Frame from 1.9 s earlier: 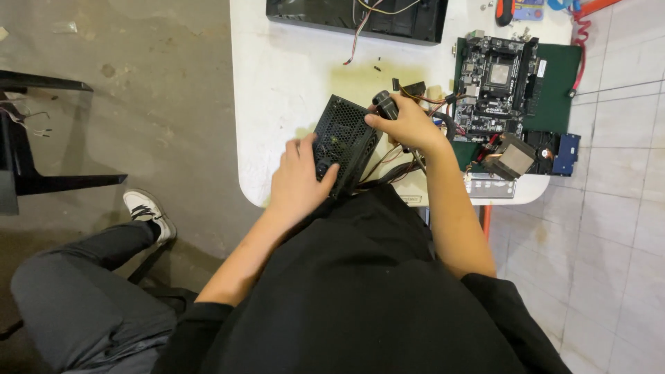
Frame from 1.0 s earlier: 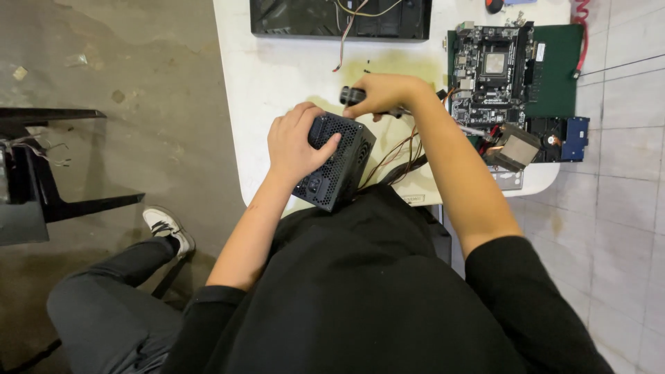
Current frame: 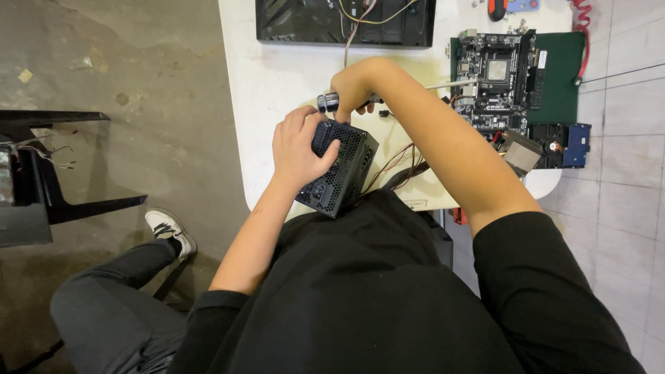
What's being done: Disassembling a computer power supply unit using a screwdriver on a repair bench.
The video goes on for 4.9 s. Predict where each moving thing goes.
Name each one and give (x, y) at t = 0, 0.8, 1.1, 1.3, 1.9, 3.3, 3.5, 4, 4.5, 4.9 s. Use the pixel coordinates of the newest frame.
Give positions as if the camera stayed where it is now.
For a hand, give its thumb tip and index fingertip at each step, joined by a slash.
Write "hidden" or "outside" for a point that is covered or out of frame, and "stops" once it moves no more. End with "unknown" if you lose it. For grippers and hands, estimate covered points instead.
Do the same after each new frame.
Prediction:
black power supply unit with cables: (335, 168) (336, 170) (337, 171) (337, 172) (334, 165) (315, 157) stops
long screwdriver with dark translucent handle: (380, 96) (372, 96) (373, 95) (373, 90) (389, 85) (390, 176) (390, 180) (395, 188) (397, 190) (393, 193)
left hand: (337, 142)/(326, 121) (344, 143)/(330, 128) (349, 143)/(334, 126) (346, 142)/(331, 131) (333, 139)/(322, 107) (290, 154)/(274, 142) (286, 148)/(277, 142) (300, 154)/(272, 127) (307, 161)/(278, 125) (307, 162)/(280, 130)
right hand: (344, 124)/(349, 117) (340, 122)/(326, 112) (346, 122)/(336, 116) (339, 124)/(340, 126) (344, 104)/(341, 94) (356, 159)/(356, 151) (360, 167)/(349, 152) (369, 179)/(352, 152) (370, 187)/(347, 152) (366, 191)/(349, 153)

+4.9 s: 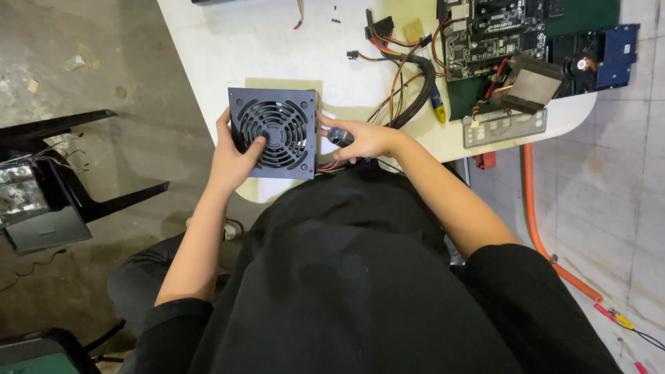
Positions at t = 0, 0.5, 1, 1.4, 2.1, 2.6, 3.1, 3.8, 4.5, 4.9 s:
black power supply unit with cables: (273, 133) (275, 133) (276, 136) (286, 136) (287, 135) (287, 134) (285, 117) (286, 125) (268, 125) (261, 120)
long screwdriver with dark translucent handle: (372, 156) (370, 153) (371, 163) (389, 157) (392, 159) (393, 156) (395, 144) (395, 116) (362, 109) (353, 98)
left hand: (266, 137)/(232, 106) (230, 136)/(240, 135) (328, 139)/(317, 96) (339, 156)/(327, 92) (334, 157)/(334, 98) (336, 155)/(335, 98) (323, 175)/(339, 131) (314, 134)/(324, 102) (273, 135)/(285, 108) (262, 121)/(277, 95)
right hand: (339, 158)/(318, 117) (332, 161)/(334, 149) (321, 178)/(331, 165) (350, 174)/(347, 163) (354, 170)/(351, 161) (356, 169)/(351, 159) (347, 157)/(349, 144) (338, 132)/(337, 113) (298, 135)/(318, 126) (291, 123)/(300, 111)

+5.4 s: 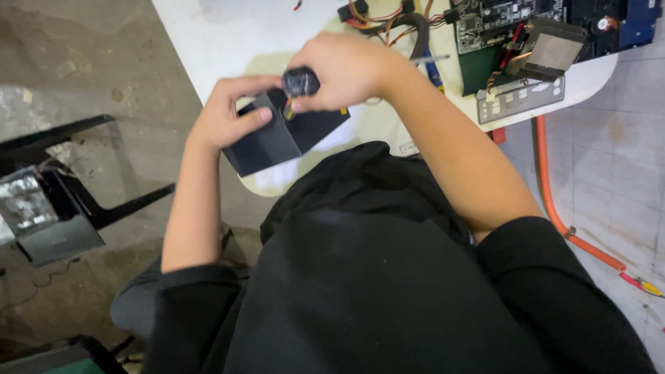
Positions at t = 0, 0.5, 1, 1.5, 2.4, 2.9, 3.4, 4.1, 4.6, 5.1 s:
black power supply unit with cables: (283, 125) (283, 127) (287, 124) (287, 116) (285, 112) (284, 114) (301, 109) (303, 112) (298, 108) (295, 114)
long screwdriver with dark translucent handle: (362, 71) (354, 74) (364, 68) (436, 63) (398, 83) (392, 86) stops
left hand: (273, 110)/(285, 84) (264, 116)/(272, 87) (293, 159)/(245, 97) (289, 154)/(239, 98) (274, 139)/(221, 90) (277, 143)/(222, 94) (324, 139)/(254, 114) (303, 124)/(314, 126) (307, 124)/(318, 118) (312, 125)/(315, 124)
right hand: (294, 107)/(309, 97) (286, 113)/(303, 103) (296, 111)/(322, 97) (373, 66)/(383, 35) (364, 70)/(376, 47) (357, 67)/(352, 52) (310, 137)/(306, 93) (330, 132)/(305, 97) (329, 136)/(302, 100) (324, 138)/(304, 98)

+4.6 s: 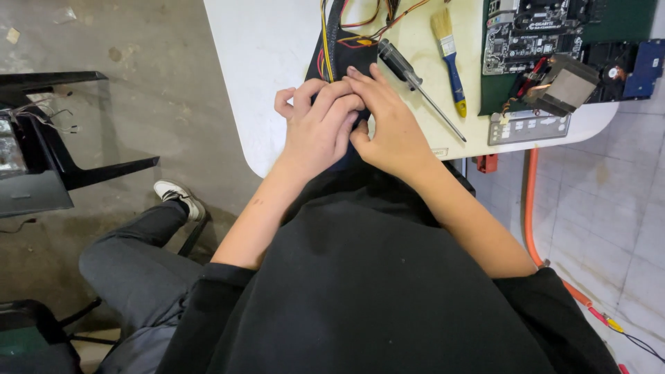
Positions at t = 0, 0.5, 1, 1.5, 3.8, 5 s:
black power supply unit with cables: (339, 88) (336, 93) (336, 97) (339, 105) (358, 81) (353, 68)
left hand: (345, 106)/(357, 102) (352, 107)/(353, 107) (369, 136)/(351, 124) (360, 150)/(320, 109) (328, 86)/(314, 68) (343, 146)/(323, 103)
right hand: (363, 122)/(345, 81) (359, 123)/(349, 78) (349, 139)/(349, 96) (351, 147)/(350, 85) (398, 65)/(405, 59) (395, 82)/(409, 65)

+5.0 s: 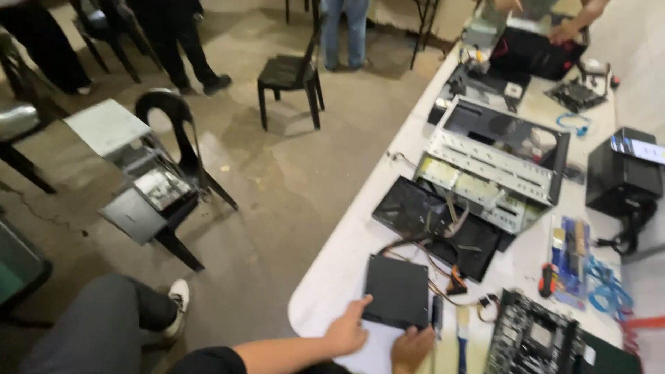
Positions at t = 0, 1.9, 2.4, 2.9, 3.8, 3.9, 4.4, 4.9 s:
black power supply unit with cables: (396, 292) (381, 276) (381, 276) (381, 276) (383, 277) (383, 277) (379, 279) (400, 289)

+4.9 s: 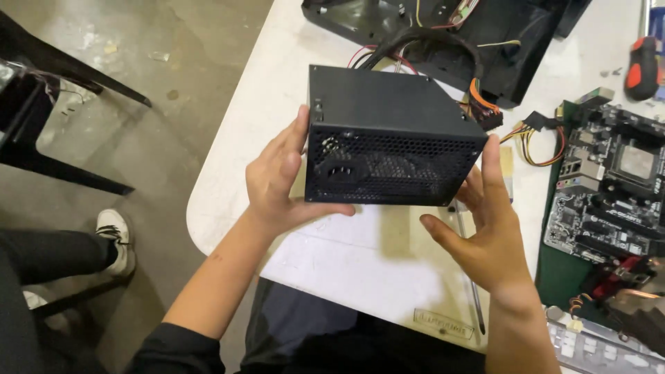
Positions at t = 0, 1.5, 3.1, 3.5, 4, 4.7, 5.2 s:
black power supply unit with cables: (390, 137) (376, 140) (392, 142) (398, 138) (404, 141) (392, 139) (389, 138)
long screwdriver with dark translucent handle: (460, 226) (464, 218) (603, 282) (546, 325) (493, 339) (502, 334) (530, 320)
left hand: (358, 213)/(294, 157) (341, 212)/(293, 175) (355, 184)/(354, 158) (364, 182)/(359, 171) (372, 186)/(365, 179) (365, 196)/(357, 186) (361, 194)/(352, 185)
right hand: (426, 216)/(497, 137) (440, 258)/(457, 221) (629, 356)/(620, 282) (577, 348)/(555, 321) (534, 372)/(477, 314) outside/(568, 344) (589, 353)/(592, 322)

